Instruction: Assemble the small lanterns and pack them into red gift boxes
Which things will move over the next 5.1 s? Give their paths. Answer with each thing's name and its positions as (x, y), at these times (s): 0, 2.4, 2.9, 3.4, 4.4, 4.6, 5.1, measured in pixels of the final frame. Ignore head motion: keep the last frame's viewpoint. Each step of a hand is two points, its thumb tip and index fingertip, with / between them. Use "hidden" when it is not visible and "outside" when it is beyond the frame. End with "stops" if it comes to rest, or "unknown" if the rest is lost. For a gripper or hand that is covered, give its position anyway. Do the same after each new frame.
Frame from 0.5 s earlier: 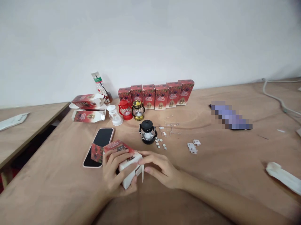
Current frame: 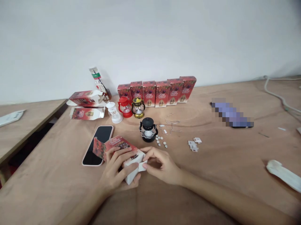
red gift box: (123, 158) (140, 149) (143, 147) (147, 147) (144, 148) (147, 147) (147, 147)
black mini lantern: (148, 130) (147, 126) (142, 145) (151, 150) hidden hidden hidden
left hand: (136, 169)/(137, 166) (146, 158)/(134, 142) (148, 158)/(138, 141) (144, 163)/(142, 150) unknown
right hand: (143, 167)/(145, 164) (151, 132)/(152, 101) (145, 145)/(146, 148) (157, 131)/(148, 113) (146, 165)/(132, 139) (151, 164)/(133, 140) (156, 170)/(133, 139)

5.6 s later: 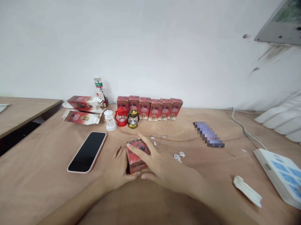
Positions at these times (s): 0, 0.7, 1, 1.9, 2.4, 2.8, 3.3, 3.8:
red gift box: (138, 156) (138, 156) (138, 156) (137, 155) (137, 156) (138, 156) (138, 156) (196, 110)
right hand: (144, 176)/(128, 145) (142, 173)/(127, 145) (142, 171)/(128, 145) (143, 169)/(127, 144) (143, 169)/(127, 145) (144, 169)/(127, 145) (143, 168)/(127, 145) (195, 116)/(194, 98)

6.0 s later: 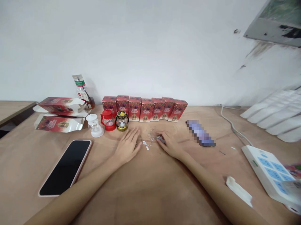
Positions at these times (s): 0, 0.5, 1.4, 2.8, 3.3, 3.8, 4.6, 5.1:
silver button battery: hidden hidden hidden hidden (133, 166) (136, 157) stops
left hand: (141, 143)/(140, 131) (134, 151)/(137, 142) (134, 150)/(134, 149) (127, 149)/(128, 154) (124, 146)/(125, 153) (125, 144)/(126, 147) (130, 159)/(132, 162) (131, 160)/(132, 162)
right hand: (158, 139)/(155, 135) (159, 140)/(155, 137) (153, 154)/(148, 158) (145, 153)/(142, 153) (139, 167)/(135, 162) (145, 158)/(139, 156) (142, 160)/(138, 161) (142, 161)/(137, 160)

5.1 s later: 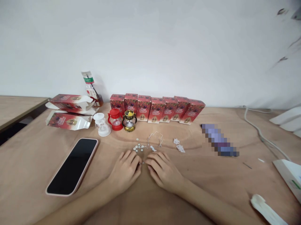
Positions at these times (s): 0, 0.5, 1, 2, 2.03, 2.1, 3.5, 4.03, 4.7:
silver button battery: (143, 162) (143, 162) (143, 162) (143, 162) (143, 162) (143, 162) (143, 162) (145, 173) (146, 189)
left hand: (138, 163)/(139, 166) (137, 162)/(139, 165) (137, 163)/(139, 164) (136, 163)/(139, 165) (136, 163)/(139, 165) (136, 163)/(139, 166) (134, 163)/(136, 166) (135, 159)/(134, 163) (149, 162)/(148, 171)
right hand: (150, 166)/(145, 165) (150, 166)/(145, 164) (150, 166)/(145, 165) (150, 166)/(145, 165) (150, 166)/(145, 165) (150, 166)/(145, 165) (151, 166)/(147, 166) (150, 169)/(145, 167) (150, 190)/(145, 191)

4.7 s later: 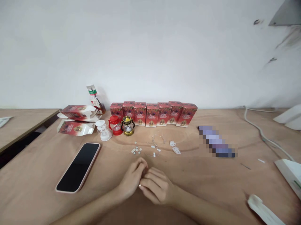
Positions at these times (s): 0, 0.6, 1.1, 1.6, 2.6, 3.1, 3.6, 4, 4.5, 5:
white mini lantern: (103, 131) (104, 130) (134, 166) (132, 163) (137, 162) (124, 151) (128, 155) (130, 156) (135, 165) (134, 163)
silver button battery: (140, 186) (138, 184) (143, 175) (146, 166) (138, 162) hidden hidden hidden hidden hidden
left hand: (145, 162)/(144, 171) (109, 127)/(102, 122) (122, 160)/(130, 163) (138, 163)/(139, 151) (134, 160)/(135, 149) (126, 150)/(125, 140) (128, 152)/(128, 144) (129, 154)/(130, 145) (136, 162)/(136, 151) (135, 160)/(136, 150)
right hand: (142, 186)/(139, 188) (140, 183)/(139, 185) (146, 175)/(142, 175) (149, 167)/(144, 168) (146, 164)/(140, 163) (140, 152)/(140, 152) (141, 151)/(142, 155) (140, 153)/(140, 154) (137, 165)/(136, 165) (138, 163)/(134, 164)

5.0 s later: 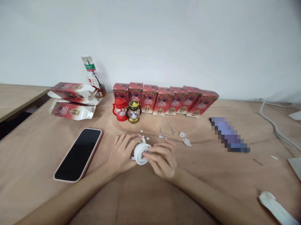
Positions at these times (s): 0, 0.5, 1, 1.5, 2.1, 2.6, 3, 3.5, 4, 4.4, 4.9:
white mini lantern: (140, 154) (136, 147) (132, 144) (141, 154) (141, 154) (140, 156) (131, 146) (123, 135) (130, 137) stops
left hand: (142, 151)/(143, 139) (138, 148)/(138, 136) (136, 145)/(135, 134) (142, 154)/(141, 141) (142, 155)/(142, 141) (142, 155)/(141, 142) (134, 146)/(131, 133) (128, 137)/(120, 129) (134, 140)/(128, 127) (132, 139)/(127, 125) (132, 139)/(129, 129)
right hand: (147, 155)/(143, 157) (157, 147)/(150, 147) (144, 144)/(144, 145) (157, 155)/(152, 153) (148, 156)/(146, 156) (150, 162)/(144, 160) (155, 145)/(151, 138) (147, 143)/(145, 138) (150, 142)/(148, 140) (164, 140)/(158, 137) (181, 139)/(182, 134)

